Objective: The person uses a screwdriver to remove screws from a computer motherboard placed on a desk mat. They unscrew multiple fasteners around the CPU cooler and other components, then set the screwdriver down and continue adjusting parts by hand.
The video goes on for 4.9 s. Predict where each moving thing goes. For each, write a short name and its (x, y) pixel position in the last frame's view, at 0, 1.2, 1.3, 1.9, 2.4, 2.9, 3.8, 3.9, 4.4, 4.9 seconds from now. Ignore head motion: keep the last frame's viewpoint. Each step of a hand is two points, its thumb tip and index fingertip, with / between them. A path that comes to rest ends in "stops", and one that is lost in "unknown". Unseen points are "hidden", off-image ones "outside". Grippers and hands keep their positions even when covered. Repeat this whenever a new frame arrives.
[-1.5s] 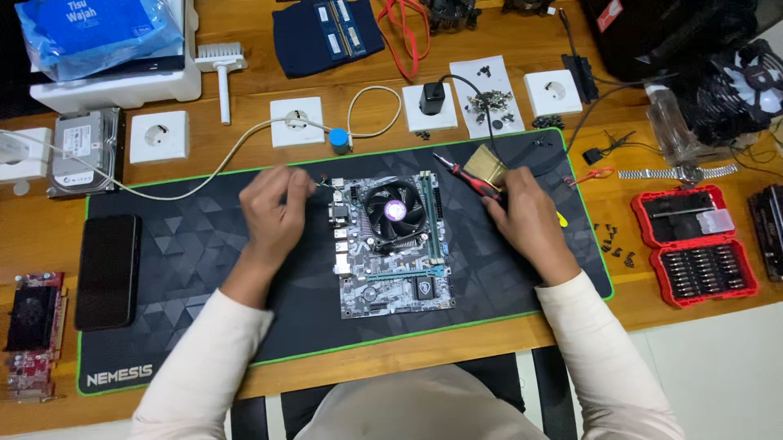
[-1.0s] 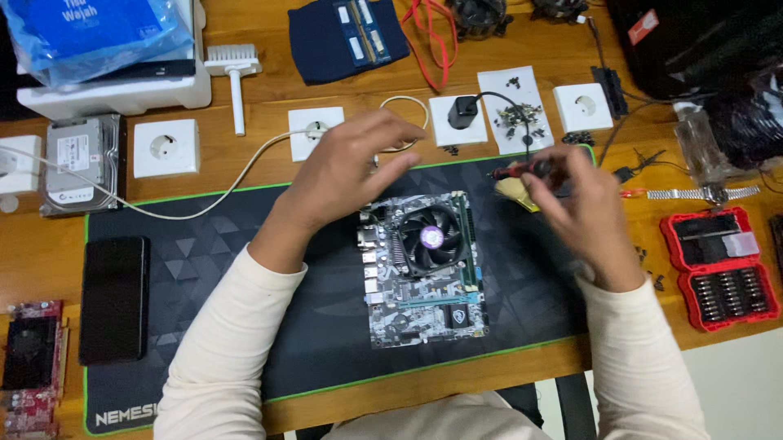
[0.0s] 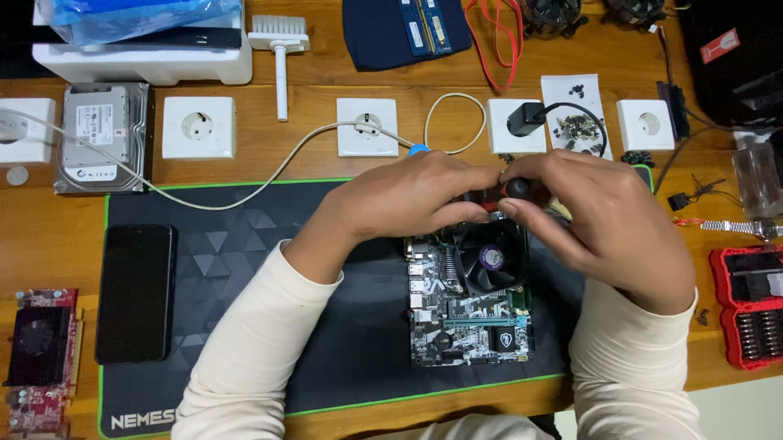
red and black screwdriver: (494, 197) (498, 207) (499, 206) (484, 205) (482, 209) (487, 210) (488, 206) (484, 207) stops
left hand: (486, 219)/(485, 204) (477, 215)/(480, 212) (481, 217)/(473, 212) (490, 234)/(480, 219) (480, 221)/(469, 220) (496, 236)/(496, 219) (492, 235)/(486, 218) (490, 231)/(491, 220) (496, 249)/(494, 216) (481, 223)/(485, 211)
right hand: (507, 207)/(511, 178) (510, 220)/(513, 189) (514, 220)/(525, 196) (504, 215)/(539, 216) (488, 213)/(545, 208) (517, 228)/(522, 211) (511, 216)/(526, 206) (549, 217)/(514, 211) (492, 207)/(528, 201) (506, 241)/(515, 212)

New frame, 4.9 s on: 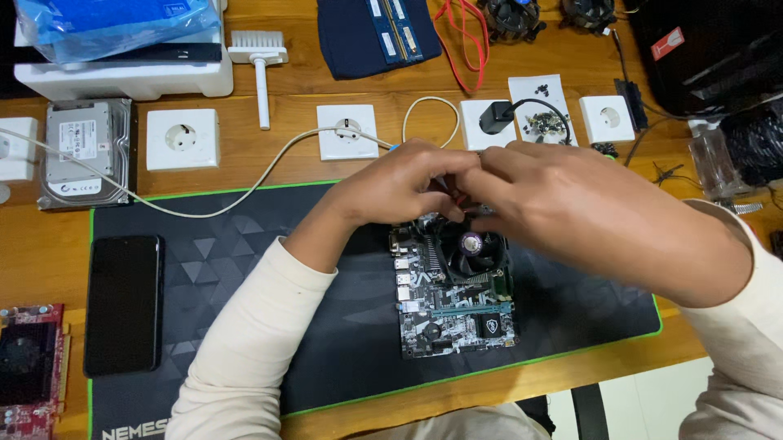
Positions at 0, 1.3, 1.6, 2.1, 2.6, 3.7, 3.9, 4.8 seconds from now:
red and black screwdriver: (454, 191) (458, 195) (457, 185) (457, 194) (459, 200) (570, 279) (558, 283) (547, 274)
left hand: (457, 211)/(459, 198) (456, 207)/(462, 200) (468, 228)/(475, 195) (459, 214)/(468, 192) (457, 222)/(454, 214) (470, 278)/(458, 217) stops
right hand: (480, 224)/(486, 196) (494, 202)/(483, 188) (461, 200)/(483, 176) (462, 210)/(462, 174) (480, 204)/(501, 199) (588, 295)/(594, 273) (562, 299)/(586, 285) (557, 284)/(591, 277)

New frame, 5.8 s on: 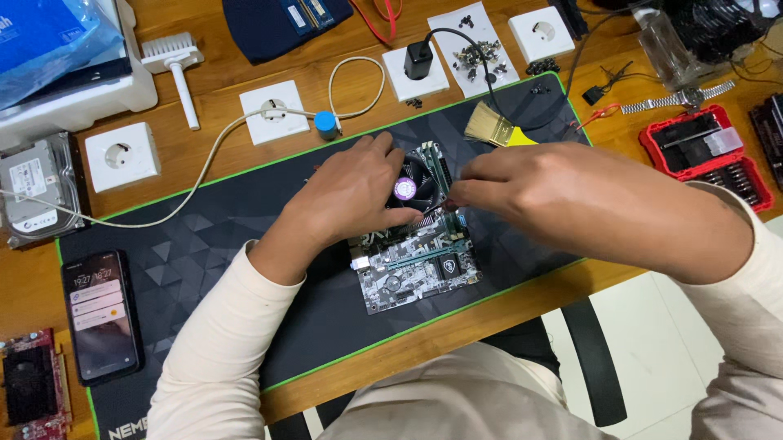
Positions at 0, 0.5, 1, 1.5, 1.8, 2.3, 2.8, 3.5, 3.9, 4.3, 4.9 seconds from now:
red and black screwdriver: (447, 203) (448, 198) (444, 203) (449, 193) (449, 193) (446, 197) (457, 191) (440, 193) (445, 188) (440, 196) (449, 195)
left hand: (419, 219)/(392, 174) (418, 221)/(396, 171) (420, 222)/(397, 167) (465, 203)/(440, 201) (455, 201)/(455, 204) (457, 216)/(459, 209) (464, 199)/(469, 189) (460, 200)/(442, 195) (450, 192)/(453, 191) (449, 198)/(453, 202) (443, 203)/(467, 195)
right hand: (513, 198)/(468, 204) (499, 195)/(492, 206) (448, 204)/(489, 196) (431, 217)/(500, 194) (503, 197)/(470, 192) (446, 202)/(484, 190) (436, 218)/(493, 175) (442, 197)/(488, 185) (496, 186)/(470, 182) (472, 197)/(489, 203) (439, 223)/(479, 181)

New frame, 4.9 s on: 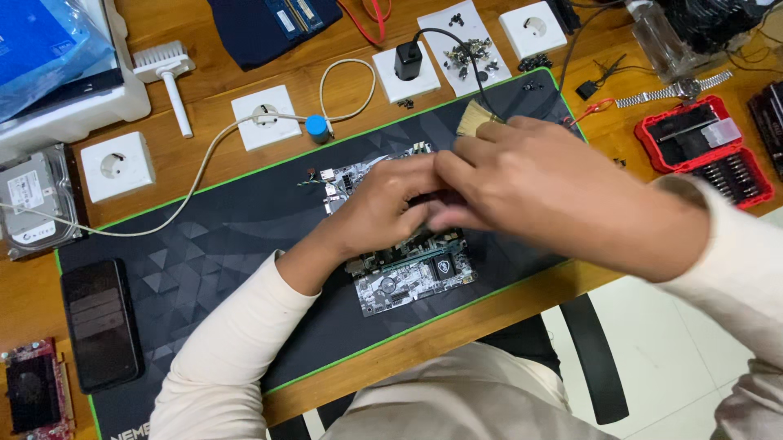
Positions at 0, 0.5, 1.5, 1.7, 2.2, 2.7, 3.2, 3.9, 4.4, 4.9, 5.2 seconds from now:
left hand: (435, 204)/(458, 196) (454, 221)/(455, 201) (453, 215)/(457, 202) (459, 202)/(443, 199) (446, 195)/(445, 208) (456, 199)/(439, 192) (444, 197)/(449, 208) (441, 197)/(443, 188) (458, 209)/(446, 199) (435, 203)/(455, 210) (452, 216)/(461, 217)
right hand: (431, 225)/(469, 182) (440, 193)/(478, 183) (468, 192)/(482, 197) (435, 199)/(481, 198) (482, 197)/(479, 204) (425, 206)/(475, 183) (481, 195)/(474, 207) (484, 185)/(464, 186) (436, 200)/(483, 191) (490, 197)/(486, 203) (438, 204)/(478, 191)

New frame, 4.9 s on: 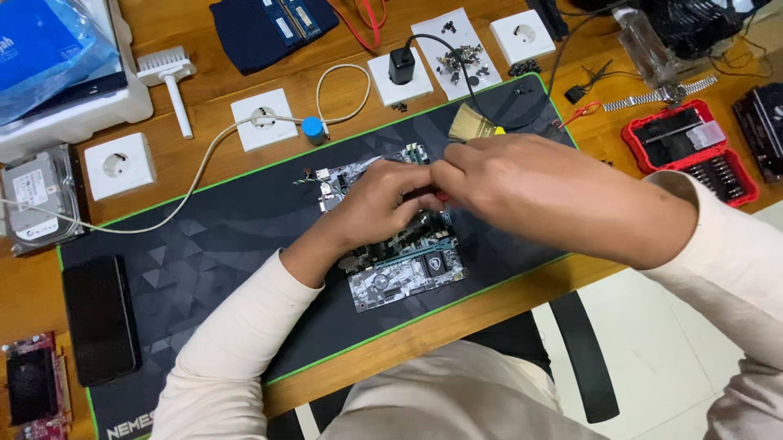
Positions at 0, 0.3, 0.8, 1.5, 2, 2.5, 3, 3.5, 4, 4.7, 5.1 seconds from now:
red and black screwdriver: (439, 196) hidden hidden hidden hidden hidden hidden (448, 171) (529, 133) (502, 161) (495, 170)
left hand: (424, 200)/(442, 206) (438, 211)/(448, 212) (442, 203)/(434, 188) (447, 199)/(432, 203) (407, 207)/(427, 196) (439, 201)/(441, 214) (399, 208)/(410, 209) (416, 225)/(396, 156) (418, 205)/(392, 154) (413, 213)/(388, 153) (409, 217)/(391, 153)
right hand: (475, 193)/(470, 198) (425, 199)/(464, 188) (420, 215)/(441, 173) (418, 184)/(466, 180) (458, 178)/(458, 184) (411, 201)/(461, 187) (461, 176)/(461, 190) (447, 182)/(486, 157) (524, 125)/(534, 111) (486, 131)/(491, 134) (477, 144)/(473, 147)

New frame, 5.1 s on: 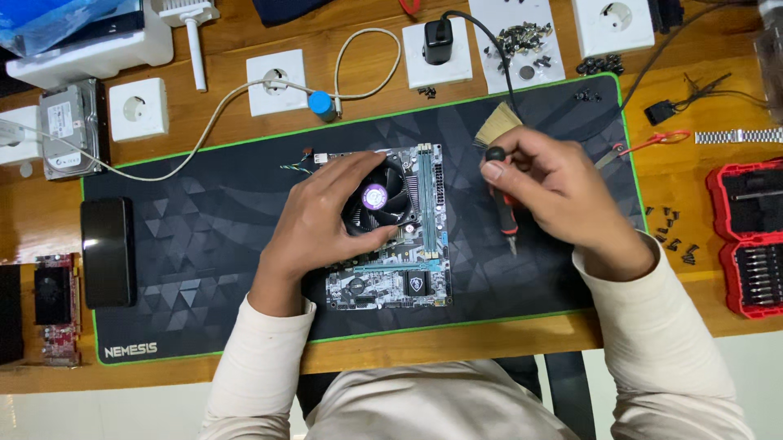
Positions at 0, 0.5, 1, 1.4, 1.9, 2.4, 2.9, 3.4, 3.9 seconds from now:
red and black screwdriver: (503, 202) (466, 212) (467, 212) (468, 210) (468, 208) (468, 209) (462, 209) stops
right hand: (487, 166)/(485, 167) (438, 213)/(456, 227) (430, 227)/(452, 226) (432, 224)/(453, 223) (433, 223)/(453, 222) (433, 221)/(452, 221) (420, 223)/(452, 222) stops

